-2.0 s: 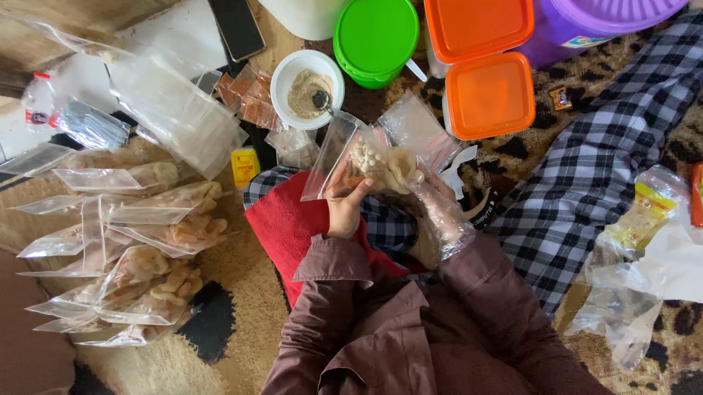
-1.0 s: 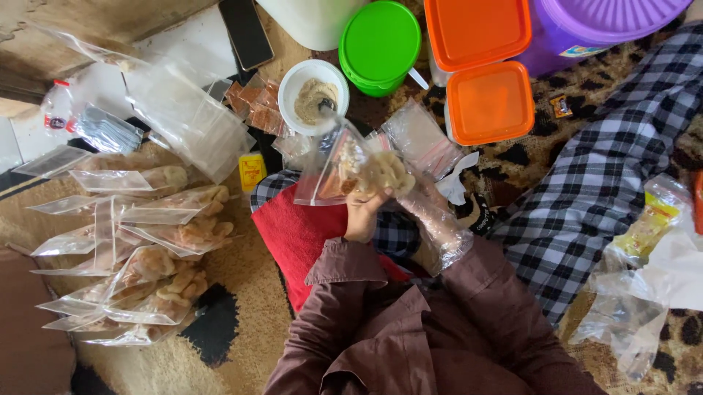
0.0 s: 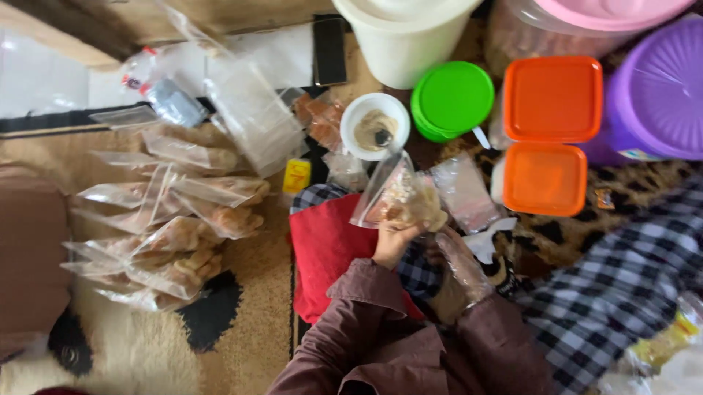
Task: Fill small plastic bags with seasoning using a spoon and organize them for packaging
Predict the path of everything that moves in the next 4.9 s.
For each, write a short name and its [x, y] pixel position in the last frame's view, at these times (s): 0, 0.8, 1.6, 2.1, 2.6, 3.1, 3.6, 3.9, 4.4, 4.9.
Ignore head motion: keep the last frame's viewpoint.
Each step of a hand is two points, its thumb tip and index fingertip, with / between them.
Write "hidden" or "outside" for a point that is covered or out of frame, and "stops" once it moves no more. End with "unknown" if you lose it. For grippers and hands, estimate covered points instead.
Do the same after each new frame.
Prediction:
clear zip bag filled with snacks: [402, 197] [421, 210] [423, 211] [424, 212] [422, 211] [405, 204] [234, 327] [227, 291] [218, 262] [213, 255]
left hand: [432, 225]/[425, 214] [443, 239]/[433, 200] [440, 239]/[430, 208] [441, 238]/[428, 205] [438, 238]/[424, 203] [435, 227]/[421, 206] [242, 334]/[244, 304] [258, 272]/[249, 277] [247, 250]/[230, 266] [247, 241]/[230, 255]
right hand: [440, 237]/[437, 227] [454, 235]/[435, 229] [435, 239]/[418, 235] [461, 231]/[442, 229] [470, 229]/[449, 225] [479, 226]/[453, 220] [474, 226]/[450, 225] stops

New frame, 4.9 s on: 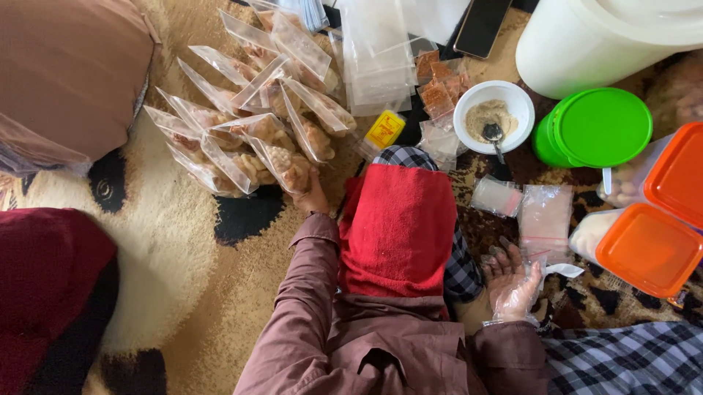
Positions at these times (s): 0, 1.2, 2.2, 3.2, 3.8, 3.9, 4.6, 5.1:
left hand: [313, 167]/[291, 172] [358, 256]/[346, 236] [466, 150]/[467, 133] [407, 87]/[397, 55] [440, 115]/[429, 74] [438, 152]/[438, 110] [434, 158]/[440, 133] [435, 149]/[427, 138]
right hand: [540, 264]/[513, 247] [526, 257]/[505, 243] [521, 252]/[512, 246] [522, 252]/[512, 245] [517, 252]/[506, 244] [514, 251]/[504, 244] [519, 250]/[512, 243] [520, 245]/[512, 241]

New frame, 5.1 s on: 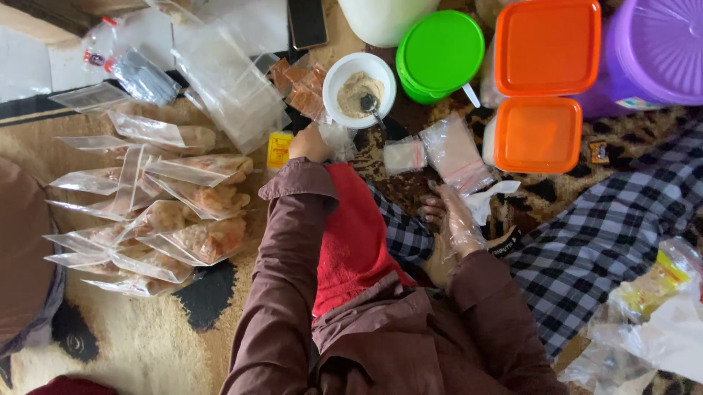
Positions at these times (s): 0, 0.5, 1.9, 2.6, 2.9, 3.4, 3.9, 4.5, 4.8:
small empty clear plastic bag: [333, 138] [312, 135] [431, 200] [438, 207] [433, 207] [436, 204] [428, 201] [428, 197] [427, 194]
left hand: [329, 143]/[318, 137] [300, 141]/[295, 136] [415, 200]/[421, 181] outside outside [445, 289]/[469, 237] [428, 217]/[434, 190] [426, 207]/[431, 186] [427, 208]/[429, 184]
right hand: [442, 186]/[436, 185] [440, 190]/[435, 186] [419, 208]/[439, 182] [430, 209]/[443, 189] [419, 211]/[432, 189] [422, 206]/[434, 181] [415, 209]/[435, 178] [421, 205]/[418, 183] [424, 204]/[418, 180]

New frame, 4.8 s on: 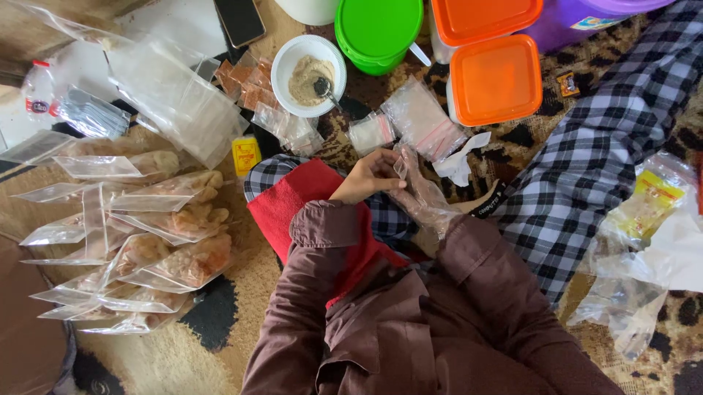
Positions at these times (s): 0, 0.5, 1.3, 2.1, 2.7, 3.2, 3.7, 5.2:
small empty clear plastic bag: [400, 168] [387, 153] [390, 158] [392, 160] [391, 159] [393, 159] [388, 155] [384, 152]
left hand: [403, 183]/[400, 157] [393, 161]/[382, 136] [397, 167]/[386, 139] [400, 171]/[389, 137] [397, 170]/[383, 136] [402, 174]/[397, 153] [388, 156]/[382, 141] [384, 153]/[377, 150]
right hand: [398, 179]/[387, 157] [389, 184]/[400, 152] [394, 180]/[398, 164] [398, 175]/[393, 167] [398, 174]/[395, 170] [401, 179]/[393, 163] [393, 181]/[397, 159] [394, 177]/[398, 158]

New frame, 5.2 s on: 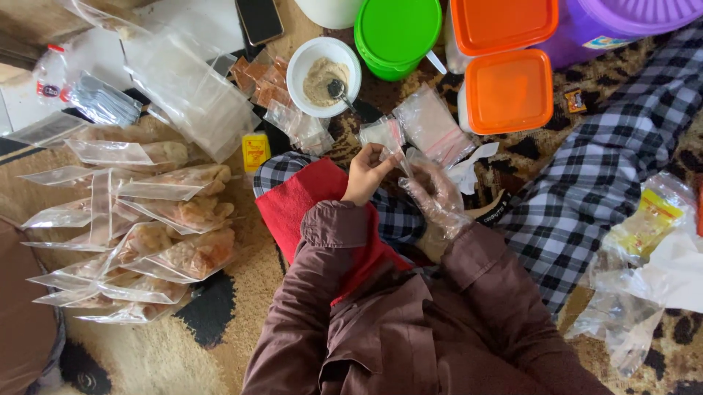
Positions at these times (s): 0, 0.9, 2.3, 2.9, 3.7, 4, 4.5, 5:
left hand: [396, 156]/[388, 153] [397, 156]/[392, 149] [406, 163]/[400, 149] [402, 161]/[396, 149] [402, 162]/[391, 148] [401, 163]/[390, 147] [413, 172]/[399, 150] [415, 177]/[401, 149]

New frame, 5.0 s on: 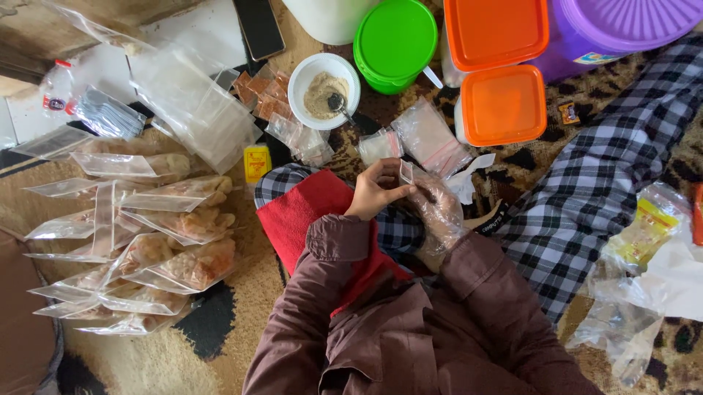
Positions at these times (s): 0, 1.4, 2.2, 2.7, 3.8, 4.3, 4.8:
small empty clear plastic bag: [406, 173] [406, 175] [400, 170] [401, 173] [420, 179] [413, 179] [406, 182]
left hand: [414, 189]/[400, 161] [415, 186]/[406, 158] [409, 180]/[400, 157] [407, 179]/[404, 163] [414, 290]/[471, 207] [417, 200]/[393, 166] [419, 195]/[404, 171]
right hand: [407, 187]/[412, 182] [405, 186]/[411, 177] [401, 191]/[409, 170] [416, 188]/[413, 184] [428, 187]/[424, 182] [419, 182]/[408, 179] [413, 190]/[410, 187]

